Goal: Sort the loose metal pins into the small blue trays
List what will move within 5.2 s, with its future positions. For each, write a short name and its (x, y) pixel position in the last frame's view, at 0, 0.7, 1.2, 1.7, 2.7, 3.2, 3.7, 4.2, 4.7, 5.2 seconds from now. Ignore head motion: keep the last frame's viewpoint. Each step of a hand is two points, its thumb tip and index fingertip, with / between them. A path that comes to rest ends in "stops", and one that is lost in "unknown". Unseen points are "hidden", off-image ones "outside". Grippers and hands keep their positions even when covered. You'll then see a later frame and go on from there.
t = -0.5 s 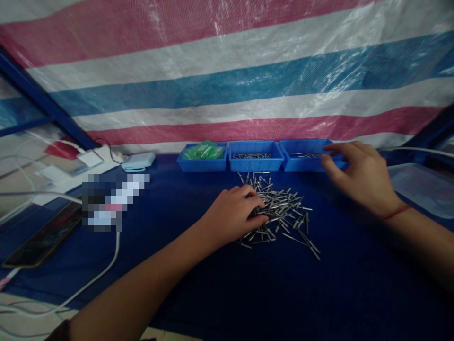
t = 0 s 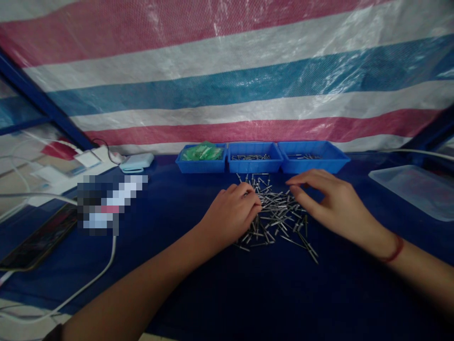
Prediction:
left hand: (261, 206)/(259, 207) (277, 201)/(278, 203) (278, 204)/(278, 204) (272, 201)/(273, 197) (271, 222)/(266, 219) (270, 220)/(266, 221) (276, 208)/(276, 212) (282, 211)/(284, 217) (282, 212)/(282, 220) (278, 208)/(278, 206)
right hand: (293, 189)/(287, 187) (284, 202)/(280, 201) (286, 202)/(282, 202) (280, 203)/(277, 201) (320, 158)/(318, 157) (298, 180)/(293, 179) (281, 210)/(275, 206) (281, 208)/(278, 208) (283, 207)/(279, 206) (282, 206)/(276, 203)

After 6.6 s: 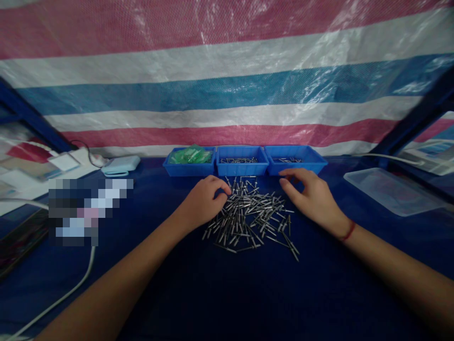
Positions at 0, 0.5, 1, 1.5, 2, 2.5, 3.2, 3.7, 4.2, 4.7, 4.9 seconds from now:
left hand: (223, 194)/(231, 196) (228, 196)/(228, 199) (260, 204)/(263, 209) (263, 208)/(265, 214) (263, 210)/(264, 213) (257, 203)/(258, 201) (241, 195)/(243, 183) (236, 199)/(239, 195) (237, 195)/(238, 197) (255, 204)/(254, 203) (256, 204)/(256, 205)
right hand: (282, 180)/(278, 176) (274, 190)/(269, 188) (269, 203)/(265, 200) (266, 204)/(264, 205) (267, 205)/(264, 204) (267, 202)/(263, 200) (303, 158)/(305, 151) (274, 190)/(270, 184) (268, 197)/(262, 192) (261, 209)/(254, 209) (260, 209)/(254, 209)

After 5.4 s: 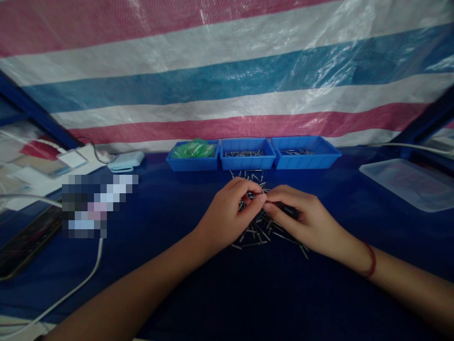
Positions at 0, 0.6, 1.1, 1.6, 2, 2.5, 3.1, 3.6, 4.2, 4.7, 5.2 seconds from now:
metal pin: (265, 194) (265, 195) (264, 197) (273, 189) hidden hidden hidden hidden hidden hidden hidden
left hand: (263, 198)/(263, 198) (264, 197)/(265, 198) (261, 195)/(263, 196) (260, 197)/(265, 194) (247, 194)/(258, 190) (236, 198)/(236, 196) (236, 199)/(236, 197) (240, 197)/(237, 199) (254, 192)/(256, 200) (266, 203)/(268, 204) (268, 203)/(269, 203)
right hand: (265, 208)/(259, 210) (265, 208)/(259, 212) (268, 205)/(263, 207) (287, 189)/(283, 195) (304, 155)/(304, 150) (276, 190)/(268, 185) (274, 194)/(267, 192) (272, 195)/(265, 194) (271, 199)/(262, 194) (271, 199)/(267, 200) (273, 200)/(269, 199)

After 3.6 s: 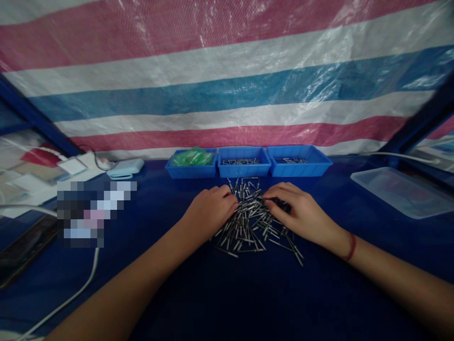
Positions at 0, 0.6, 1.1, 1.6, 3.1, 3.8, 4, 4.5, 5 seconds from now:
left hand: (237, 205)/(234, 206) (250, 199)/(252, 207) (261, 210)/(264, 211) (263, 210)/(264, 210) (222, 194)/(235, 190) (234, 202)/(232, 205) (240, 200)/(240, 202) (258, 208)/(259, 201) (260, 207)/(261, 207)
right hand: (268, 202)/(261, 201) (266, 206)/(257, 202) (266, 206)/(262, 207) (267, 207)/(264, 206) (286, 182)/(284, 175) (271, 199)/(265, 198) (268, 203)/(260, 196) (262, 215)/(256, 215) (261, 215)/(255, 217)

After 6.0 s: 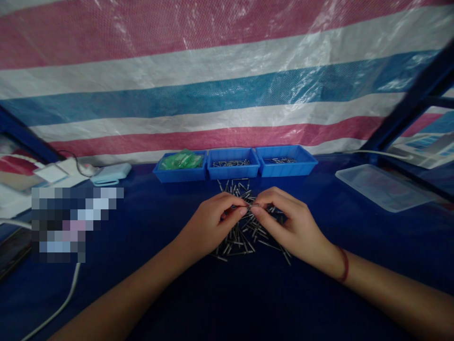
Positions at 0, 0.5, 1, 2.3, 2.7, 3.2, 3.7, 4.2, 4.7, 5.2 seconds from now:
metal pin: (250, 206) (296, 153) hidden hidden hidden hidden hidden hidden hidden hidden
left hand: (245, 209)/(249, 211) (244, 213)/(244, 193) (249, 239)/(245, 231) (247, 238)/(247, 233) (249, 235)/(246, 233) (252, 243)/(259, 245) (257, 254)/(254, 243) (255, 244)/(255, 242) (251, 226)/(253, 225) (245, 208)/(250, 212)
right hand: (256, 211)/(255, 214) (292, 160)/(289, 163) (287, 170)/(285, 169) (263, 197)/(258, 196) (261, 198)/(256, 197) (261, 200)/(255, 199) (259, 201)/(254, 201) (260, 202)/(255, 203) (254, 256)/(246, 263) (256, 212)/(252, 206)

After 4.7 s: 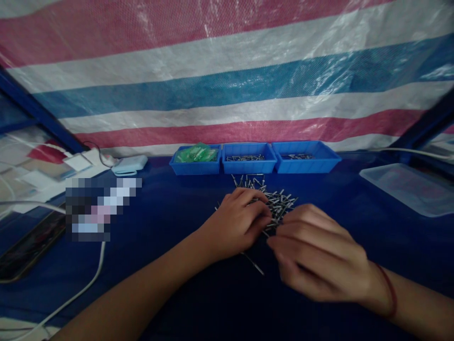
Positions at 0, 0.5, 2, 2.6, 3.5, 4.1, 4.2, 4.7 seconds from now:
pile of metal pins: (270, 208) (270, 208) (270, 208) (270, 208) (261, 215) (260, 213) (259, 210) (257, 207)
metal pin: hidden (269, 199) (266, 198) (302, 149) hidden hidden hidden hidden
left hand: (270, 220)/(271, 220) (264, 201)/(268, 206) (267, 204)/(267, 198) (263, 216)/(260, 214) (293, 265)/(272, 204) (283, 247)/(263, 196) (280, 245)/(260, 194) (272, 238)/(261, 193)
right hand: (276, 249)/(269, 256) (277, 206)/(273, 199) (278, 203)/(276, 201) (309, 156)/(307, 158) (267, 204)/(261, 184) (262, 204)/(255, 185) (258, 203)/(251, 183) (250, 210)/(245, 185)

